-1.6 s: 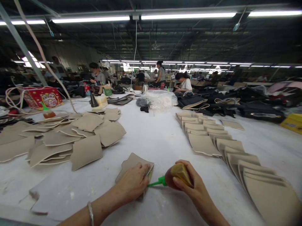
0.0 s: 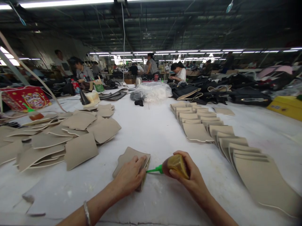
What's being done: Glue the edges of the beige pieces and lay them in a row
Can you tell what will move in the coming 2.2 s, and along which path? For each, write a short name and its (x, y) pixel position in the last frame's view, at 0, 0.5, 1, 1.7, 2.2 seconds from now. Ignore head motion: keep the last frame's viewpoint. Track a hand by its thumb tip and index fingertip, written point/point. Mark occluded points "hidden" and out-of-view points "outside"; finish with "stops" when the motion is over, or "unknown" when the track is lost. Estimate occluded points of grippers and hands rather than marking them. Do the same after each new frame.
glue bottle with green nozzle: (175, 167) (172, 172) (174, 158) (174, 159) (193, 161)
left hand: (145, 166)/(147, 157) (144, 166)/(147, 157) (143, 165)/(148, 157) (142, 165)/(148, 156) (136, 155)/(139, 153)
right hand: (172, 169)/(176, 156) (172, 172)/(173, 160) (171, 159)/(175, 149) (171, 159)/(175, 151) (194, 155)/(190, 152)

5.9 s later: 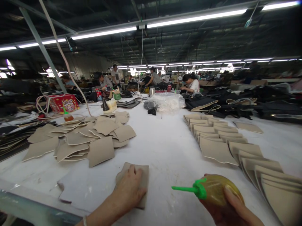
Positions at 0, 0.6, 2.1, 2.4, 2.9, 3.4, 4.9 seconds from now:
glue bottle with green nozzle: (218, 195) (201, 183) (166, 168) (167, 172) (165, 180) (163, 188) (168, 177)
beige folded piece: (133, 182) (129, 177) (127, 173) (127, 173) (127, 176) stops
left hand: (142, 186)/(141, 174) (139, 186)/(143, 175) (137, 180)/(144, 171) (136, 180)/(145, 171) (135, 181)/(144, 171) (135, 180)/(143, 170) (137, 179)/(145, 170)
right hand: (223, 186)/(211, 176) (202, 178)/(196, 169) (161, 168)/(169, 158) (164, 169)/(169, 161) (161, 179)/(166, 169) (159, 189)/(164, 176) (165, 178)/(171, 166)

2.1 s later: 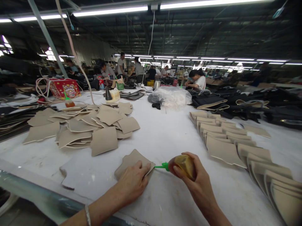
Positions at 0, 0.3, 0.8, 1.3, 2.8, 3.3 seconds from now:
glue bottle with green nozzle: (181, 167) (181, 171) (180, 180) (178, 189) (183, 176) (182, 176)
right hand: (177, 167)/(183, 157) (179, 169)/(183, 160) (177, 179)/(180, 168) (175, 189)/(178, 175) (180, 178)/(185, 165) (178, 176)/(185, 164)

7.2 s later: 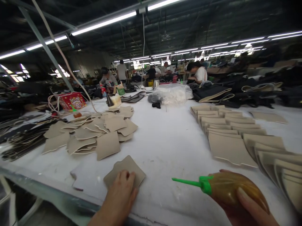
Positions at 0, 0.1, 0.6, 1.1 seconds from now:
glue bottle with green nozzle: (234, 193) (226, 189) (201, 185) (166, 168)
left hand: (134, 187)/(135, 177) (132, 189)/(134, 179) (131, 180)/(135, 180) (136, 172)/(144, 171)
right hand: (237, 190)/(227, 174) (230, 188)/(221, 172) (201, 182)/(201, 167) (160, 170)/(167, 154)

